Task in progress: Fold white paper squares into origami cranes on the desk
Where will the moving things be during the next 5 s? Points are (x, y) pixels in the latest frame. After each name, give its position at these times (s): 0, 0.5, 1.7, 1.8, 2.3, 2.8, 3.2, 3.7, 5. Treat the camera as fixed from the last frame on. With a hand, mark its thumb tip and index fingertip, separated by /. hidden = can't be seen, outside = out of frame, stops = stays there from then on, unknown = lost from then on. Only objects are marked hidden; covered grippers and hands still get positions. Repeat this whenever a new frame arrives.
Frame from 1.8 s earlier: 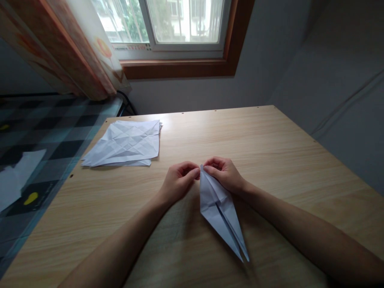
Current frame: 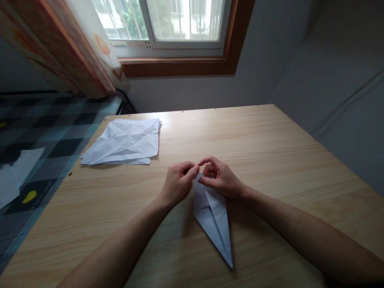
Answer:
folded white paper crane: (211, 208) (212, 188) (203, 179) (203, 179) (204, 179) (204, 178) (203, 178) (204, 176) (204, 179)
left hand: (199, 167)/(197, 178) (205, 179)/(202, 180) (206, 196)/(193, 188) (207, 199)/(193, 187) (204, 198)/(194, 181) (201, 189)/(195, 178) (193, 173)/(192, 177) (193, 172)/(192, 168) (188, 176)/(193, 174)
right hand: (199, 181)/(199, 167) (211, 162)/(216, 147) (207, 192)/(208, 184) (205, 198)/(206, 179) (206, 211)/(205, 167) (212, 185)/(205, 169) (213, 167)/(212, 171) (209, 168)/(212, 163) (223, 178)/(215, 182)

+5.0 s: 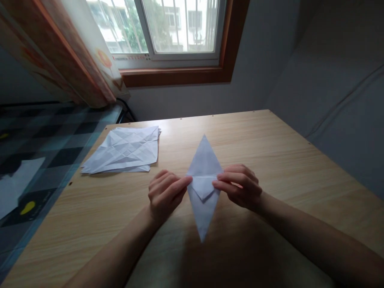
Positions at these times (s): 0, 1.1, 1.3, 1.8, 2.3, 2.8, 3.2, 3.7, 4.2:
folded white paper crane: (203, 185) (202, 177) (201, 177) (200, 176) (205, 179) (199, 175) (201, 176) (202, 177) (206, 181)
left hand: (188, 182)/(192, 180) (193, 178)/(192, 168) (190, 178)/(194, 181) (203, 192)/(196, 182) (201, 190)/(203, 189) (201, 189)/(200, 186) (196, 186)/(198, 182) (197, 183)/(200, 184) (201, 192)/(207, 187)
right hand: (221, 183)/(213, 188) (214, 172)/(211, 172) (212, 174)/(208, 178) (207, 181)/(207, 177) (218, 167)/(214, 169) (206, 188)/(205, 181) (208, 182)/(211, 187) (207, 179)/(205, 175) (209, 175)/(206, 167)

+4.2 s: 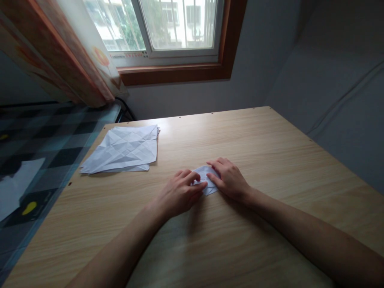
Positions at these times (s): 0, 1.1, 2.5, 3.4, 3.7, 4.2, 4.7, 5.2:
folded white paper crane: (205, 180) (207, 181) (207, 185) (203, 177) (201, 172) (203, 171) stops
left hand: (201, 191)/(207, 186) (204, 191)/(208, 187) (202, 188)/(203, 181) (196, 180)/(199, 167) (191, 176)/(196, 171) (194, 182)/(200, 175) (198, 181)/(198, 183) (198, 181)/(200, 177)
right hand: (209, 174)/(206, 166) (211, 177)/(212, 174) (215, 180)/(211, 179) (207, 178)/(207, 178) (212, 176)/(209, 179) (210, 176)/(212, 181) (208, 176)/(211, 180) (207, 179)/(210, 176)

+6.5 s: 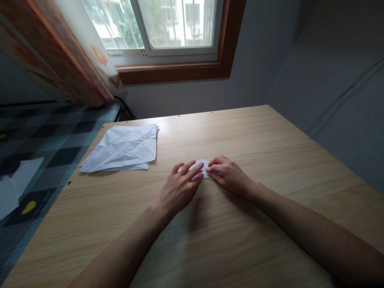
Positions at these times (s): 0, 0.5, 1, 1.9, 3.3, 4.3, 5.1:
folded white paper crane: (204, 169) (206, 170) (208, 174) (209, 180) (203, 168) (196, 170) (198, 169)
left hand: (198, 181)/(204, 178) (202, 187)/(208, 177) (204, 193)/(211, 183) (201, 187)/(205, 182) (200, 173)/(195, 165) (196, 171)/(189, 166) (197, 172)/(189, 168)
right hand: (209, 173)/(206, 175) (212, 167)/(207, 160) (212, 167)/(206, 167) (217, 179)/(214, 184) (205, 167)/(210, 158) (199, 173)/(199, 171) (204, 168)/(205, 165)

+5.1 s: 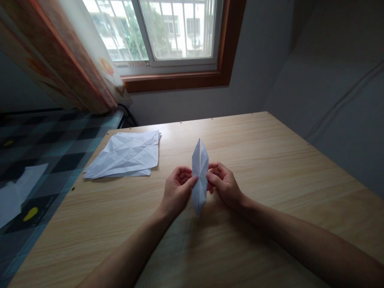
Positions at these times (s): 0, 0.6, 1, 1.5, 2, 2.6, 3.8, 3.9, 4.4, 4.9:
left hand: (199, 178)/(191, 174) (202, 178)/(197, 182) (200, 178)/(198, 183) (201, 179)/(200, 180) (203, 181)/(203, 180) (201, 180)/(203, 179) (202, 181)/(206, 178) (200, 180)/(205, 178) (202, 180)/(198, 182) (199, 178)/(193, 181)
right hand: (206, 174)/(207, 171) (205, 178)/(206, 174) (204, 182)/(204, 176) (203, 183)/(206, 176) (201, 187)/(205, 175) (205, 183)/(203, 176) (206, 181)/(207, 171) (206, 181)/(207, 171) (203, 178)/(206, 176) (200, 184)/(202, 178)

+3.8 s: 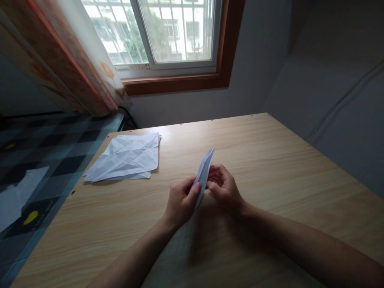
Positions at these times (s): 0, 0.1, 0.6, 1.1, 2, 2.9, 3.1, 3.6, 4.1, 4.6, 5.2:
folded white paper crane: (202, 181) (201, 181) (200, 181) (198, 185) (198, 172) (201, 186) stops
left hand: (202, 184)/(207, 181) (200, 182)/(205, 181) (202, 183)/(198, 185) (199, 180)/(193, 184) (179, 171)/(166, 161) (202, 181)/(197, 182) (199, 180)/(191, 176) (197, 185)/(200, 181) (198, 191)/(201, 178) (202, 185)/(198, 184) (199, 183)/(190, 186)
right hand: (207, 183)/(207, 174) (206, 183)/(207, 173) (203, 181)/(207, 179) (200, 187)/(203, 180) (209, 174)/(208, 175) (201, 183)/(203, 182) (201, 184)/(205, 184) (210, 181)/(207, 177) (214, 182)/(205, 178) (205, 182)/(206, 178) (204, 183)/(208, 169)

